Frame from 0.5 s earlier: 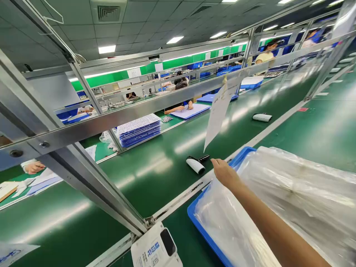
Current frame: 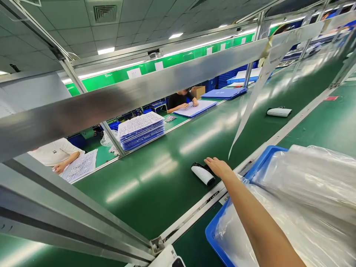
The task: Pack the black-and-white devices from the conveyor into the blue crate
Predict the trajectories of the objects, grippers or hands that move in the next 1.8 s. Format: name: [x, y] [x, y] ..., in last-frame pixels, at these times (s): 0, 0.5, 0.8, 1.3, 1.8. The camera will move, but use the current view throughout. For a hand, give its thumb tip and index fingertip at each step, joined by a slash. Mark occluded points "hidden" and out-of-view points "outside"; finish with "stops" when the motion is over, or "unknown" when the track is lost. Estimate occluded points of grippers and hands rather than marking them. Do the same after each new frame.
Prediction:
black-and-white device: [203, 174] [210, 168] hidden hidden hidden
right hand: [214, 164]/[206, 162] [230, 166]/[225, 167] unknown

